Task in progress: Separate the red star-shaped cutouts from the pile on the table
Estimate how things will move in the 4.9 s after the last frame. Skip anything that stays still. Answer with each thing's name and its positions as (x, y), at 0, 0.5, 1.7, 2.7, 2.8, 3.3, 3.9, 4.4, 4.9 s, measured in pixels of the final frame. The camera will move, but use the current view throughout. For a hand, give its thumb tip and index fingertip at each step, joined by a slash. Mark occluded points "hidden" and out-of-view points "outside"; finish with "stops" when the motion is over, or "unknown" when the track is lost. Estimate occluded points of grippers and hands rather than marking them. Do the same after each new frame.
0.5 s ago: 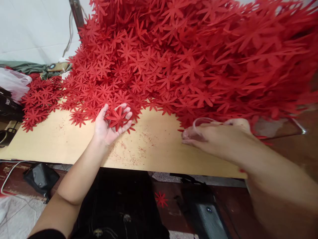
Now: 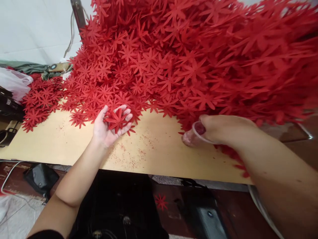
stack of red star-shaped cutouts: (117, 120) (119, 119) (109, 141) stops
stack of red star-shaped cutouts: hidden hidden (123, 107) (115, 92) (115, 91) (113, 97) (118, 87) (129, 84) (117, 93)
left hand: (108, 107)/(125, 105) (108, 106)/(126, 105) (112, 128)/(117, 126) (101, 93)/(95, 96) (103, 92)/(100, 98) (114, 98)/(112, 98) (111, 99)/(109, 101) (110, 99)/(107, 101) (113, 99)/(109, 103)

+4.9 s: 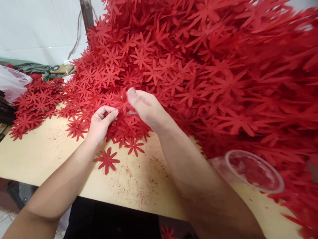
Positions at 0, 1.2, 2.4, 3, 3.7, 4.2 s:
stack of red star-shaped cutouts: (126, 104) (133, 93) (131, 101) (122, 108) (107, 98) (128, 100)
red star-shaped cutout: (120, 108) (113, 107) (118, 111) hidden hidden hidden
left hand: (121, 110)/(114, 114) (113, 110)/(111, 107) (115, 112)/(115, 103) (120, 108)/(115, 108) (111, 108)/(108, 109) (111, 111)/(112, 103)
right hand: (119, 97)/(123, 102) (127, 92)/(134, 100) (126, 100)/(129, 107) (119, 101)/(125, 113) (119, 102)/(123, 98) (125, 96)/(132, 107)

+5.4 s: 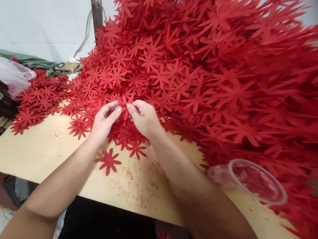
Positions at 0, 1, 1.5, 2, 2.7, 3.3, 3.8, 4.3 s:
stack of red star-shaped cutouts: (124, 106) (113, 107) (117, 109) (118, 106) (123, 114) (121, 111) (125, 112) (142, 106)
left hand: (123, 108)/(120, 105) (115, 107)/(110, 107) (122, 106)/(115, 121) (123, 104)/(119, 118) (131, 114)/(120, 118) (129, 112)/(123, 111) (131, 115)/(123, 113) (116, 107)/(110, 104)
right hand: (125, 105)/(131, 114) (137, 102)/(136, 94) (114, 115)/(118, 107) (118, 111)/(120, 106) (142, 93)/(148, 97) (131, 95)/(140, 100) (133, 97)/(131, 103) (149, 85)/(144, 94)

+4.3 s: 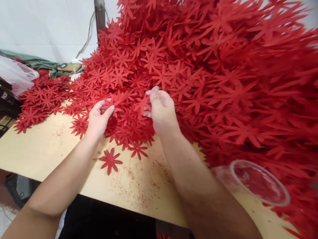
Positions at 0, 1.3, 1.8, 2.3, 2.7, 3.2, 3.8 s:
stack of red star-shaped cutouts: (144, 106) (140, 102) (127, 108) (123, 113) (125, 114) (142, 103) (121, 106)
left hand: (118, 107)/(112, 104) (121, 112)/(117, 111) (123, 111)/(118, 113) (118, 106)/(110, 109) (126, 111)/(122, 111) (111, 103)/(104, 106) (119, 107)/(112, 108)
right hand: (151, 86)/(146, 95) (140, 97)/(144, 99) (133, 104)/(138, 111) (125, 107)/(133, 112) (124, 112)/(133, 114) (136, 100)/(147, 102) (123, 109)/(127, 101)

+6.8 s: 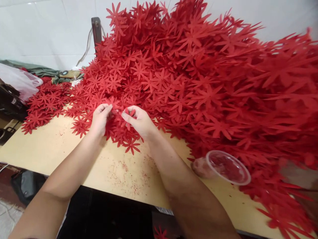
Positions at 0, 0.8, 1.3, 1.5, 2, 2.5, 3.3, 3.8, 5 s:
stack of red star-shaped cutouts: (116, 110) (115, 116) (126, 113) (121, 111) (125, 115) (120, 115) (119, 120) (123, 113) (117, 108)
left hand: (116, 105)/(111, 109) (112, 107)/(110, 109) (126, 116)/(125, 115) (119, 112)/(118, 113) (115, 107)/(111, 103) (108, 106)/(104, 102) (107, 106)/(103, 106) (126, 113)/(123, 111) (113, 109)/(111, 111)
right hand: (121, 111)/(126, 114) (117, 118)/(121, 118) (127, 106)/(133, 119) (118, 114)/(122, 115) (124, 108)/(130, 116) (119, 116)/(123, 117) (117, 118)/(125, 118) (121, 110)/(129, 118) (119, 117)/(123, 113)

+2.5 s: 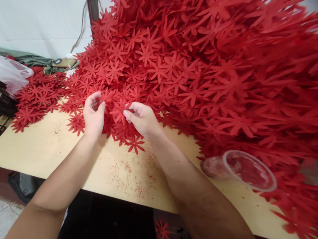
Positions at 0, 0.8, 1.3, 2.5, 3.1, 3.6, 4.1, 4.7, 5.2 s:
stack of red star-shaped cutouts: (121, 111) (120, 116) (125, 108) (118, 102) (139, 106) (134, 104) (122, 108) (127, 118) (138, 104)
red star-shaped cutout: hidden hidden hidden (116, 101) (99, 98) (113, 102) (118, 106) hidden hidden
left hand: (107, 100)/(101, 95) (106, 100)/(101, 100) (129, 108)/(125, 105) (113, 103)/(110, 106) (97, 100)/(96, 103) (113, 100)/(110, 104) (125, 106)/(118, 113) (130, 108)/(126, 116) (115, 99)/(111, 106)
right hand: (120, 112)/(125, 113) (118, 115)/(126, 114) (122, 105)/(131, 113) (119, 113)/(124, 108) (153, 89)/(144, 106) (131, 105)/(140, 102) (124, 106)/(125, 102) (124, 107)/(131, 106) (139, 99)/(148, 100)

